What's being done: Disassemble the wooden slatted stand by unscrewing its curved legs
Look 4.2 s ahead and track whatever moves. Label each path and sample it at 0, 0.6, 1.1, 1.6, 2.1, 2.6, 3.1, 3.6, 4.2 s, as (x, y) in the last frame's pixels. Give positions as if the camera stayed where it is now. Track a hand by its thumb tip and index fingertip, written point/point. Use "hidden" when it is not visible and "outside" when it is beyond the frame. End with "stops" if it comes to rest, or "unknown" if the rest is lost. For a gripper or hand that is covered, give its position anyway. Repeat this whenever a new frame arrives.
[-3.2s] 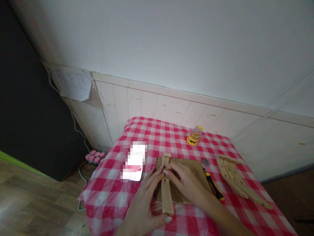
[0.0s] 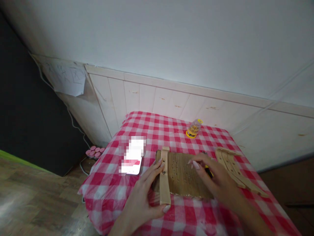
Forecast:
yellow and black screwdriver: (209, 171) (214, 179) (189, 180) (171, 178) (168, 167) (161, 169) (155, 178) (162, 177) (161, 180)
right hand: (194, 161)/(191, 166) (214, 177)/(216, 182) (197, 174)/(191, 174) (179, 170)/(178, 174) (164, 163)/(165, 165) (157, 159)/(154, 155) (169, 163)/(166, 170) (175, 159)/(164, 176) (172, 170)/(165, 174)

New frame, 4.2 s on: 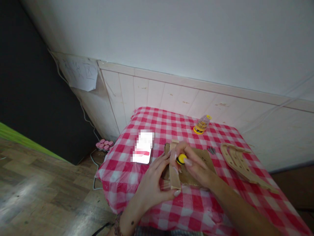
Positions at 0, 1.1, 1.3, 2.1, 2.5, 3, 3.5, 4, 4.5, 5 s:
yellow and black screwdriver: (181, 159) (181, 154) (178, 154) (184, 153) (182, 155) (182, 155) (188, 156) (186, 156) (179, 157) (185, 156)
right hand: (185, 157)/(178, 161) (187, 151)/(177, 153) (182, 154)/(171, 152) (190, 147)/(173, 154) (182, 158)/(179, 152) (187, 152)/(180, 152) (196, 146)/(182, 163) (187, 155)/(181, 151) (183, 156)/(175, 154) (192, 150)/(177, 159)

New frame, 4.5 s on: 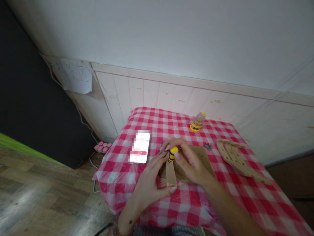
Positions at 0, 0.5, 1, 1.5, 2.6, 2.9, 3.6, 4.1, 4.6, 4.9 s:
yellow and black screwdriver: (173, 153) (179, 153) (180, 152) (175, 151) (175, 150) (176, 149) (176, 152) (180, 150) (170, 154) (176, 149)
right hand: (176, 153)/(169, 152) (185, 147)/(172, 156) (187, 145)/(171, 149) (180, 149)/(171, 149) (180, 144)/(167, 149) (179, 149)/(170, 146) (181, 148)/(169, 147) (175, 150)/(177, 147) (171, 152)/(164, 152) (179, 145)/(170, 146)

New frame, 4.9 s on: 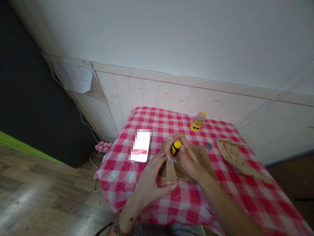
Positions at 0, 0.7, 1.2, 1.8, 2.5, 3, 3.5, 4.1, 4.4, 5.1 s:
right hand: (180, 144)/(171, 145) (184, 147)/(169, 149) (177, 154)/(169, 153) (179, 148)/(167, 153) (185, 143)/(173, 144) (175, 151)/(177, 147) (178, 153)/(173, 151) (175, 152)/(165, 144) (178, 152)/(169, 150) (181, 152)/(172, 145)

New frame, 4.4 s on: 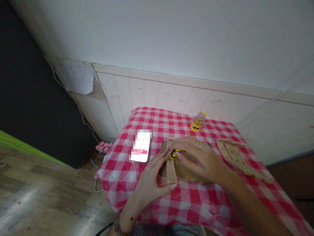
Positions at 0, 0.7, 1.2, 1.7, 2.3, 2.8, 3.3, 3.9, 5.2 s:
yellow and black screwdriver: (175, 153) (181, 150) (181, 158) (179, 143) (176, 146) (179, 149) (172, 150) (177, 147) (175, 148)
right hand: (177, 152)/(168, 149) (181, 151)/(172, 145) (174, 160)/(170, 155) (183, 135)/(170, 145) (181, 141)/(169, 150) (182, 146)/(177, 145) (175, 146)/(166, 147) (181, 143)/(170, 148) (179, 147)/(173, 147)

